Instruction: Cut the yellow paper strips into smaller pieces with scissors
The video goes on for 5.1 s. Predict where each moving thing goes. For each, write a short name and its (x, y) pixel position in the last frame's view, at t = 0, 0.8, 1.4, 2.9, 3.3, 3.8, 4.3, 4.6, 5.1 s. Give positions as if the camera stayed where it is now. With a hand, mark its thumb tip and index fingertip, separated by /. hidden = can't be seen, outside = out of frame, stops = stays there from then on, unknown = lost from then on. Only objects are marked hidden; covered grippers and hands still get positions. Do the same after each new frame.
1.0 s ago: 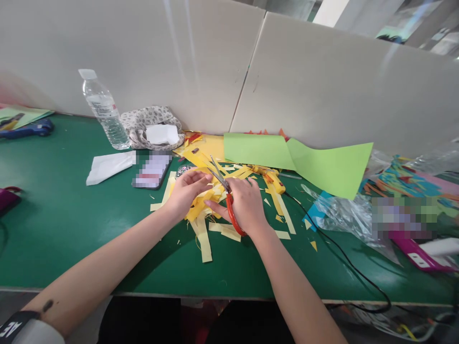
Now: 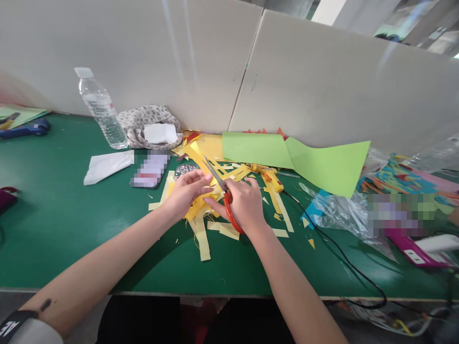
scissors with orange and yellow handles: (227, 191) (225, 191) (225, 191) (226, 190) (227, 190) (242, 187) (244, 183) (247, 181) (238, 186)
yellow paper strip: (202, 162) (201, 162) (201, 162) (206, 166) (206, 166) (209, 169) (213, 172) stops
left hand: (212, 176)/(209, 178) (211, 176)/(206, 179) (212, 176)/(207, 179) (215, 182)/(210, 182) (216, 181)/(212, 181) (215, 180)/(209, 181) (219, 189)/(214, 187) (220, 189)/(215, 188) (217, 181)/(214, 184)
right hand: (213, 193)/(223, 191) (211, 196)/(219, 183) (211, 195)/(219, 186) (210, 197)/(221, 188) (212, 195)/(223, 190) (220, 186)/(230, 183) (224, 186)/(230, 180) (226, 183)/(233, 179) (220, 191)/(225, 185)

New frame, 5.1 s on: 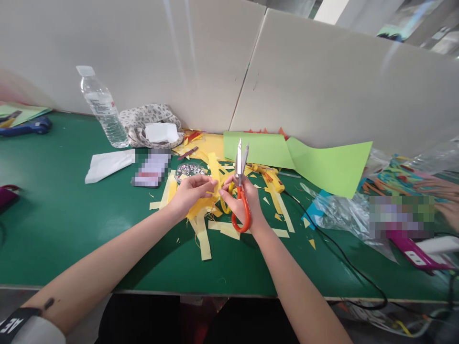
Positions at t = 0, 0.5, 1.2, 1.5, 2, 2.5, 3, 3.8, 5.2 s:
scissors with orange and yellow handles: (239, 185) (226, 191) (225, 191) (225, 191) (226, 191) (228, 191) (239, 187) (227, 191) (226, 193)
yellow paper strip: (214, 173) (206, 166) (204, 165) (202, 164) (201, 164) (204, 164) (212, 172) (208, 173) (211, 178)
left hand: (218, 181)/(215, 184) (210, 173)/(207, 174) (209, 173)/(205, 172) (209, 173)/(205, 173) (209, 172)/(207, 173) (209, 172)/(206, 173) (215, 178)/(211, 180) (211, 175)/(205, 176) (213, 177)/(208, 181)
right hand: (221, 191)/(226, 184) (212, 194)/(220, 184) (210, 195)/(220, 191) (210, 195)/(221, 192) (212, 195)/(222, 192) (213, 192)/(224, 192) (223, 190)/(227, 186) (213, 193)/(222, 187) (211, 195)/(223, 192)

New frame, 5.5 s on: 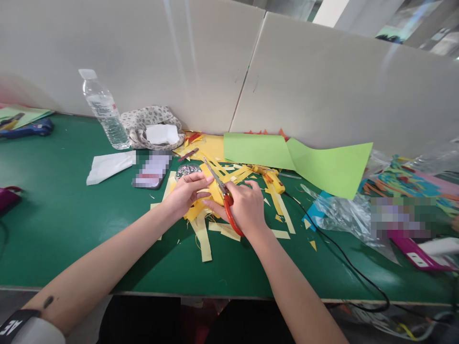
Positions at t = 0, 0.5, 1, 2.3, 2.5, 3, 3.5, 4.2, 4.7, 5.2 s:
scissors with orange and yellow handles: (226, 194) (230, 192) (229, 190) (227, 192) (227, 192) (230, 190) (237, 190) (238, 189) (227, 191) (227, 191)
yellow paper strip: (211, 180) (212, 178) (212, 174) (207, 170) (207, 170) (207, 168) (207, 169) (210, 169) (201, 164) (201, 164)
right hand: (212, 196)/(223, 193) (215, 193)/(226, 191) (220, 192)/(223, 195) (213, 195)/(223, 193) (213, 195)/(224, 193) (216, 193)/(225, 186) (221, 189)/(227, 190) (222, 190)/(228, 186) (217, 194)/(224, 191) (216, 194)/(224, 193)

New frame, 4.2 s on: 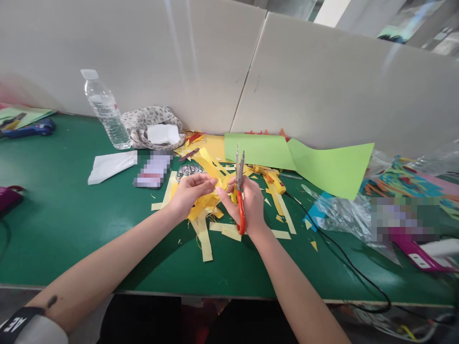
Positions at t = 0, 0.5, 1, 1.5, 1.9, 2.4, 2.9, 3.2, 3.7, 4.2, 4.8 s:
scissors with orange and yellow handles: (239, 189) (228, 191) (228, 191) (228, 192) (235, 190) (240, 188) (246, 183) (235, 186) (250, 178) (286, 178) (240, 190)
yellow paper strip: (211, 169) (202, 164) (202, 164) (203, 163) (210, 167) (213, 166) (213, 181) (210, 194) hidden hidden hidden
yellow paper strip: hidden hidden hidden hidden hidden hidden hidden (234, 175) (233, 179) (241, 175) (222, 177)
left hand: (216, 180)/(212, 181) (210, 175)/(208, 177) (211, 175)/(209, 177) (212, 176)/(208, 177) (216, 180)/(212, 181) (218, 183)/(216, 182) (216, 188)/(209, 187) (215, 190)/(209, 187) (225, 198)/(225, 191) (230, 197)/(234, 198) (212, 173)/(217, 162)
right hand: (223, 190)/(229, 186) (217, 194)/(225, 191) (217, 194)/(225, 193) (216, 194)/(226, 193) (222, 188)/(225, 188) (226, 186)/(230, 185) (247, 185)/(246, 180) (238, 187)/(235, 183) (250, 180)/(248, 175) (266, 170)/(278, 171) (227, 190)/(229, 188)

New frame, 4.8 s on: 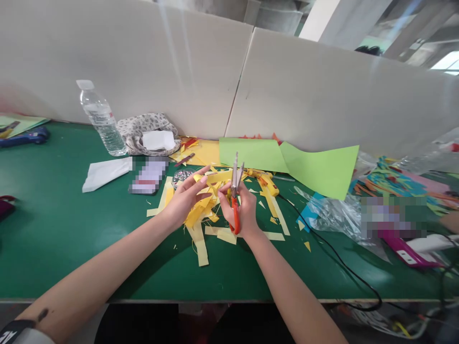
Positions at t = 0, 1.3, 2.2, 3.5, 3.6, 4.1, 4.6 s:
scissors with orange and yellow handles: (234, 194) (252, 184) (263, 182) (262, 182) (262, 182) (250, 183) (242, 187)
yellow paper strip: (217, 182) (222, 185) (225, 186) (226, 187) (226, 187) (221, 193) (220, 198)
left hand: (207, 178)/(211, 167) (216, 193)/(213, 187) (212, 186)/(209, 189) (216, 191)/(212, 191) (215, 192)/(212, 192) (219, 198)/(217, 200) (218, 207)/(219, 206)
right hand: (222, 194)/(223, 192) (232, 180)/(241, 179) (240, 179)/(253, 177) (240, 178)/(252, 176) (240, 178)/(252, 176) (230, 186)/(238, 180) (222, 192)/(231, 186)

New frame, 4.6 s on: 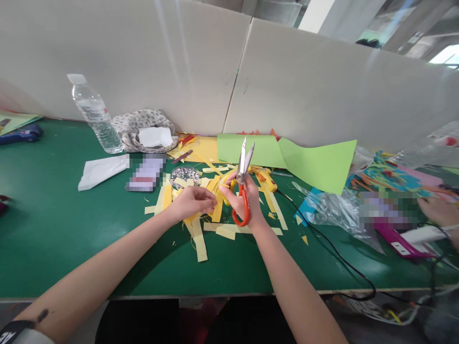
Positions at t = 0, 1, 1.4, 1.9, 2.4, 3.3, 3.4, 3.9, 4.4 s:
scissors with orange and yellow handles: (240, 183) (226, 188) (222, 191) (223, 192) (226, 189) (222, 191) stops
yellow paper strip: (219, 194) (202, 173) (200, 171) (200, 171) (203, 174) (200, 170) (200, 170) (207, 179) (207, 180)
left hand: (217, 203)/(217, 202) (206, 177)/(202, 180) (206, 177)/(201, 181) (207, 178)/(202, 181) (206, 178)/(201, 181) (204, 175)/(201, 178) (206, 177)/(204, 181) (207, 179)/(207, 182) (208, 179)/(208, 182)
right hand: (220, 188)/(229, 182) (213, 193)/(219, 183) (209, 196)/(216, 187) (211, 195)/(219, 192) (213, 192)/(219, 188) (210, 195)/(217, 184) (209, 195)/(216, 185) (209, 196)/(218, 190) (211, 194)/(219, 192)

